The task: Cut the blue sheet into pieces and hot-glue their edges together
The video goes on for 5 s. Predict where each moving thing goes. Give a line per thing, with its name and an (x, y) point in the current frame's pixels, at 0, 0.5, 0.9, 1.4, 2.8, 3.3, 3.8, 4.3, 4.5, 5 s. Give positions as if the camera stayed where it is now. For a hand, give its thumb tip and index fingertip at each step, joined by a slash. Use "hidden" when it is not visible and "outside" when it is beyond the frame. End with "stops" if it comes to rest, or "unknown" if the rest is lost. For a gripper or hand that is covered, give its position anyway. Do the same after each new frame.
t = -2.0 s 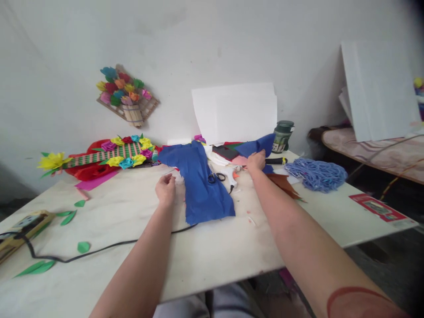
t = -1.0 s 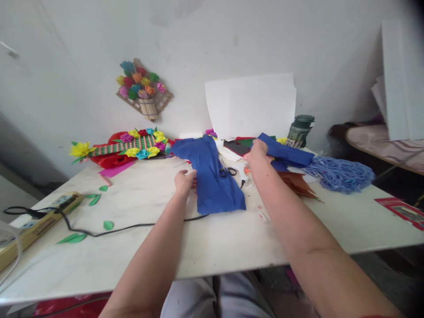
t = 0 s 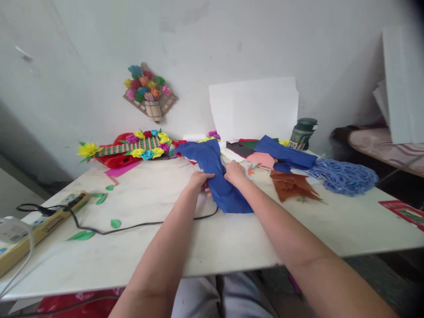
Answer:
large blue sheet: (217, 177) (216, 177) (209, 179) (203, 166) (194, 163) (192, 160) (188, 151) (196, 139) (192, 141) (195, 145)
black-handled scissors: (224, 166) (228, 164) (232, 164) (231, 165) (221, 169) (225, 170) stops
left hand: (217, 174)/(209, 177) (212, 172)/(210, 175) (202, 171)/(202, 172) (199, 170)/(196, 170) (191, 166)/(188, 168) (195, 165)/(193, 167) (197, 163)/(195, 163) (204, 165)/(202, 165) stops
right hand: (228, 174)/(227, 169) (234, 169)/(231, 165) (234, 166)/(234, 159) (224, 157)/(228, 166) (225, 172)/(225, 169) (200, 172)/(201, 161) (197, 178)/(197, 161) (201, 161)/(200, 156) stops

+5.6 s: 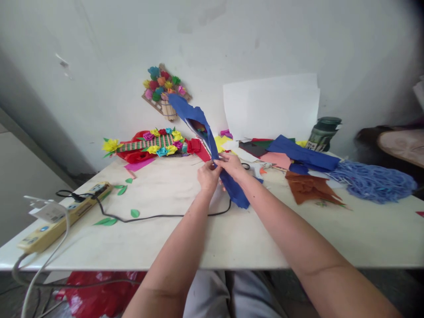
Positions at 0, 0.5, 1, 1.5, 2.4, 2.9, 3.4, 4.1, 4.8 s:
large blue sheet: (210, 143) (212, 148) (214, 146) (213, 143) (217, 154) (215, 152) (217, 153) (213, 154) (219, 147)
left hand: (220, 164)/(218, 164) (222, 165)/(219, 166) (221, 167)/(219, 168) (221, 168)/(221, 167) (183, 160)/(182, 163) (186, 163)/(182, 165) (190, 165)/(185, 166) (189, 166)/(185, 167) (195, 163)/(191, 162)

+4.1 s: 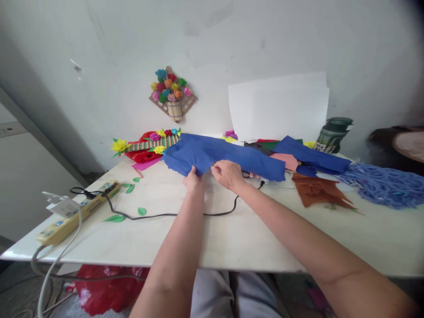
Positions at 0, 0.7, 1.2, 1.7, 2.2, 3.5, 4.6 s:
large blue sheet: (219, 155) (225, 148) (226, 148) (231, 152) (239, 152) (237, 148) (233, 149)
left hand: (194, 166)/(191, 167) (200, 163)/(196, 163) (202, 163)/(198, 162) (204, 164)/(201, 164) (197, 159)/(200, 163) unknown
right hand: (212, 166)/(213, 170) (213, 157)/(215, 159) (215, 159)/(217, 160) (209, 160)/(211, 159) (214, 163)/(217, 161) (217, 166)/(221, 162) (222, 165)/(223, 162)

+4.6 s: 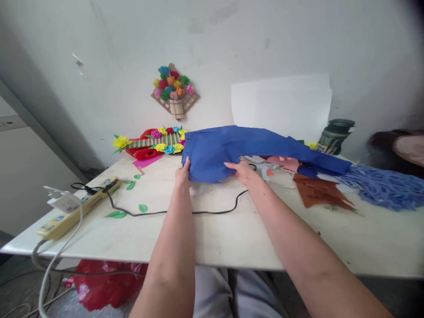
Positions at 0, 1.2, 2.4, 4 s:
large blue sheet: (235, 148) (233, 148) (235, 142) (212, 141)
left hand: (190, 157)/(191, 163) (190, 156)/(192, 158) (218, 161)/(214, 160) (207, 160)/(203, 160)
right hand: (224, 164)/(225, 160) (224, 163)/(223, 162) (224, 157)/(223, 156) (247, 164)/(247, 161)

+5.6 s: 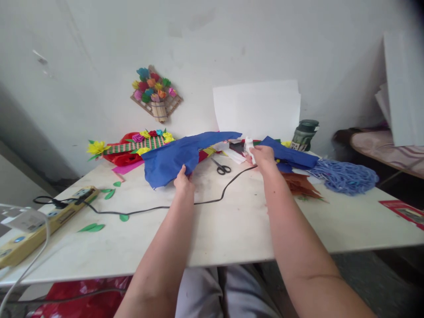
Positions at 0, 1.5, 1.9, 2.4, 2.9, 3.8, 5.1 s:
large blue sheet: (184, 155) (185, 159) (189, 165) stops
white hot glue gun: hidden hidden (228, 156) (221, 160) (221, 161) (216, 162) (212, 158)
left hand: (184, 165)/(182, 166) (192, 168)/(188, 169) (195, 170)/(195, 170) (208, 167)/(204, 170) (203, 191)/(202, 174) (196, 185)/(198, 180) (189, 174)/(190, 178)

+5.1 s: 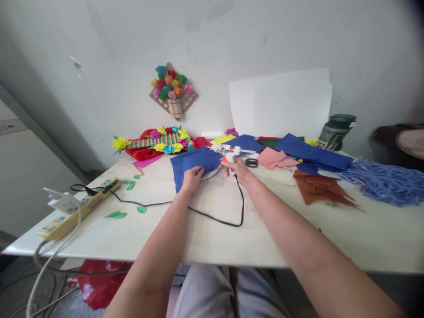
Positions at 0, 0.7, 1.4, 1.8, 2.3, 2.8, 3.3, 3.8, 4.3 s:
white hot glue gun: (229, 155) (235, 161) stops
left hand: (204, 170)/(205, 175) (203, 166)/(204, 171) (203, 164)/(204, 164) (203, 165)/(205, 166) (204, 165)/(205, 165) (203, 165)/(204, 167) stops
right hand: (221, 162)/(222, 161) (235, 170)/(234, 173) (230, 171)/(236, 176) (229, 171)/(237, 176) (229, 172)/(238, 177) (230, 170)/(240, 174) stops

